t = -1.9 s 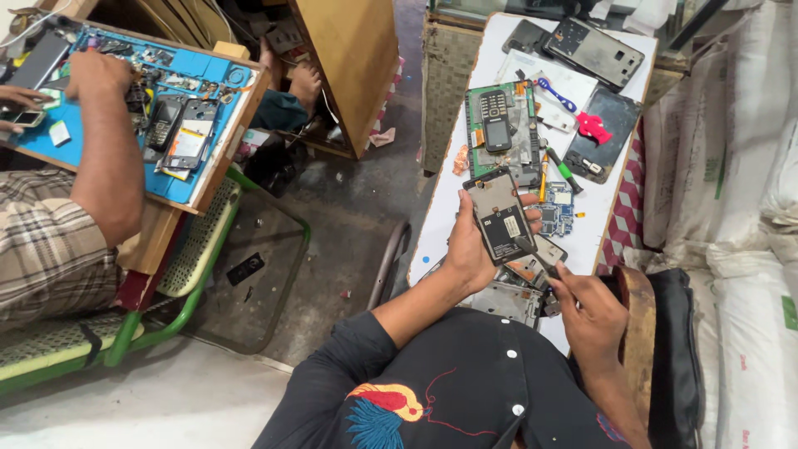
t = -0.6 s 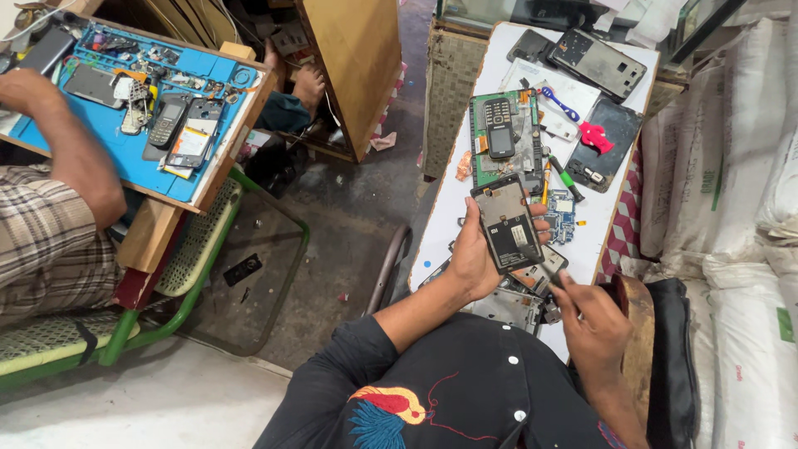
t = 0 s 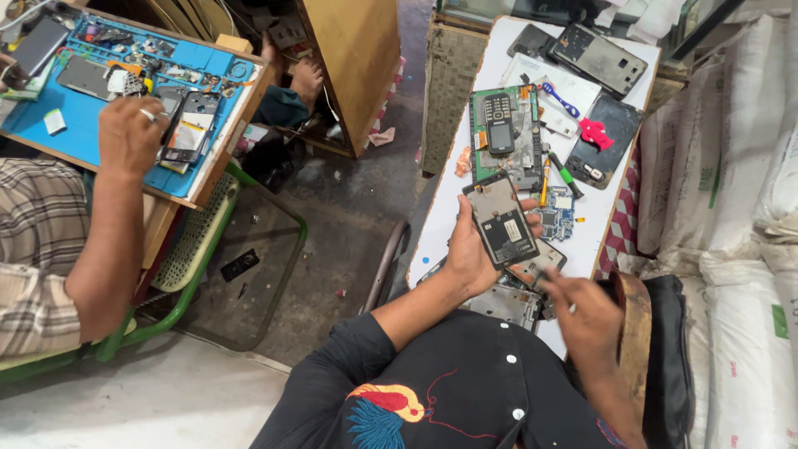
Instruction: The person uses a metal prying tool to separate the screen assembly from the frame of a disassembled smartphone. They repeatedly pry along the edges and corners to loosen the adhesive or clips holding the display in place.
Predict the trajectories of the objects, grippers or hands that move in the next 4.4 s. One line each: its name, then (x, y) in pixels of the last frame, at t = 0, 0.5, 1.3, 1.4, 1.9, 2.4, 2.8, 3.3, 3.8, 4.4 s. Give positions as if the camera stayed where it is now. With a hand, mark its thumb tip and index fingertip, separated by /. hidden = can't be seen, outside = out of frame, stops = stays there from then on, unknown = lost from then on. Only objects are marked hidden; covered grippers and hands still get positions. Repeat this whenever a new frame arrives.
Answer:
gray and white toothbrush-like tool: (547, 278) (534, 284) (540, 278) (522, 279) (542, 271) (523, 278) (539, 279) (547, 280) (559, 280) (552, 272)
right hand: (544, 286)/(548, 270) (544, 287)/(549, 268) (542, 288)/(546, 273) (534, 292)/(539, 279) (545, 287)/(550, 270) (538, 292)/(542, 273) (538, 287)/(542, 270) (546, 290)/(550, 273) (548, 291)/(551, 277) (571, 290)/(557, 273)

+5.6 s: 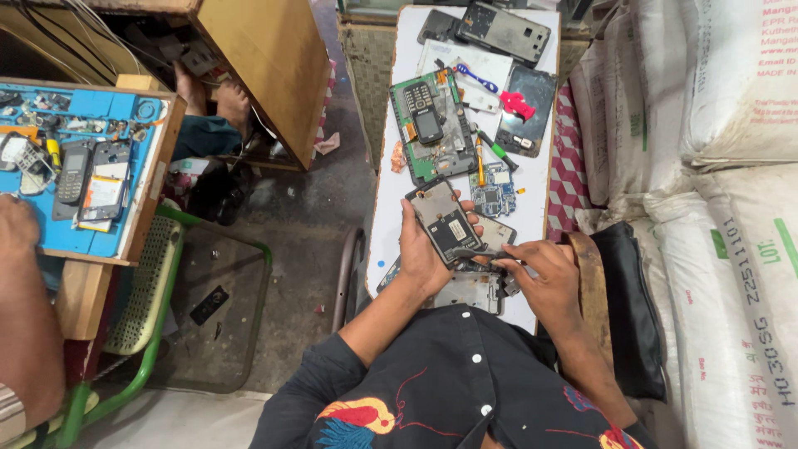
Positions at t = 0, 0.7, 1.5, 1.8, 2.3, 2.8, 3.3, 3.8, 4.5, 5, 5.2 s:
black and silver Mi phone screen assembly: (445, 222) (445, 213) (443, 202) (447, 203) (449, 198) (476, 221) (481, 230) (462, 216) (465, 220) (460, 211) (443, 199)
gray and white toothbrush-like tool: (494, 254) (493, 256) (514, 225) (521, 227) (512, 232) (545, 225) (536, 220) (595, 223) (525, 221) (519, 222) (509, 259)
left hand: (400, 198)/(457, 192) (397, 192)/(452, 184) (395, 181)/(449, 182) (401, 185)/(451, 184) (402, 182)/(451, 180) (452, 192)/(502, 207) (461, 203)/(500, 199) (436, 192)/(487, 217) (444, 192)/(481, 206) (435, 191)/(478, 197) (415, 182)/(464, 184)
right hand: (501, 261)/(506, 243) (503, 260)/(505, 242) (508, 235)/(518, 218) (513, 237)/(522, 221) (513, 229)/(525, 223) (538, 234)/(552, 219) (529, 221)/(542, 211) (571, 223)/(585, 212) (523, 226)/(532, 213) (523, 227)/(528, 220) (520, 254)/(518, 247)

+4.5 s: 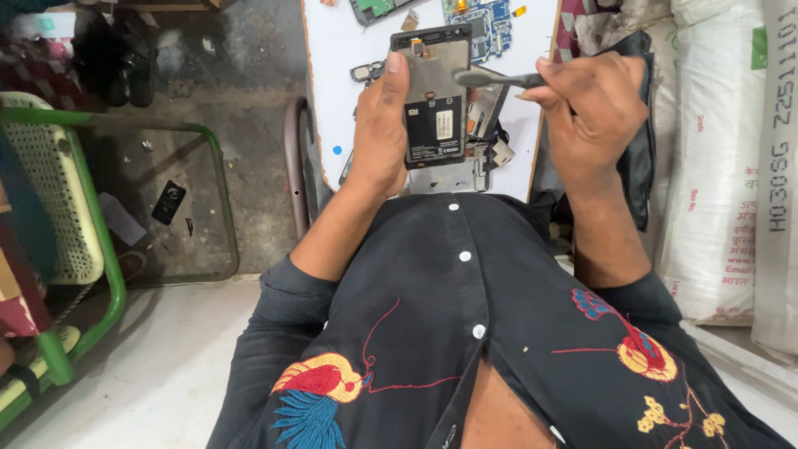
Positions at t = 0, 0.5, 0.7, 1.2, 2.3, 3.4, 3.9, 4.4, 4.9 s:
black and silver Mi phone screen assembly: (431, 96) (423, 83) (393, 63) (433, 101) (401, 94) (381, 85) (382, 74) (387, 80) (378, 70)
gray and white toothbrush-like tool: (526, 80) (516, 81) (501, 142) (473, 94) (463, 128) (443, 135) (453, 120) (453, 108) (444, 131)
left hand: (391, 54)/(457, 64) (374, 54)/(451, 49) (338, 39)/(426, 25) (342, 69)/(432, 9) (319, 58)/(406, 6) (290, 64)/(359, 5) (293, 69)/outside (308, 69)/(353, 6) (292, 62)/outside
right hand: (523, 89)/(538, 66) (522, 89)/(530, 77) (517, 131)/(514, 122) (492, 95)/(484, 81) (470, 123)/(475, 107) (452, 136)/(460, 117) (462, 127)/(459, 102) (459, 119)/(455, 108) (458, 136)/(455, 121)

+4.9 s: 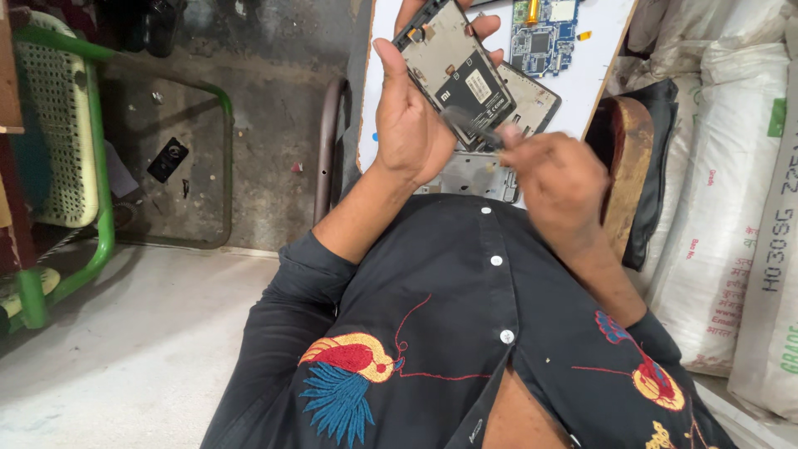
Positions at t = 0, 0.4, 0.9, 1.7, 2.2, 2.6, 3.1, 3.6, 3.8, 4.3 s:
black and silver Mi phone screen assembly: (454, 71) (426, 60) (439, 71) (508, 117) (628, 54) (610, 8) outside (581, 25) (572, 38) (562, 40)
gray and white toothbrush-like tool: (499, 141) (513, 143) (509, 146) (577, 143) (699, 98) (670, 46) (656, 29) (648, 54) (633, 57) (629, 70)
left hand: (374, 48)/outside (330, 42)/outside (349, 46)/outside (459, 89)/(489, 57) (373, 109)/(380, 94) (358, 108)/(360, 98) (368, 115)/(364, 93) (370, 110)/(366, 89) (372, 112)/(369, 89) (376, 101)/(362, 71)
right hand: (510, 148)/(512, 133) (526, 139)/(528, 127) (530, 144)/(532, 152) (539, 162)/(535, 176) (645, 110)/(627, 121) (628, 53)/(611, 78) (617, 36)/(606, 54) (614, 65)/(596, 76) (600, 64)/(589, 73) (588, 78)/(589, 65)

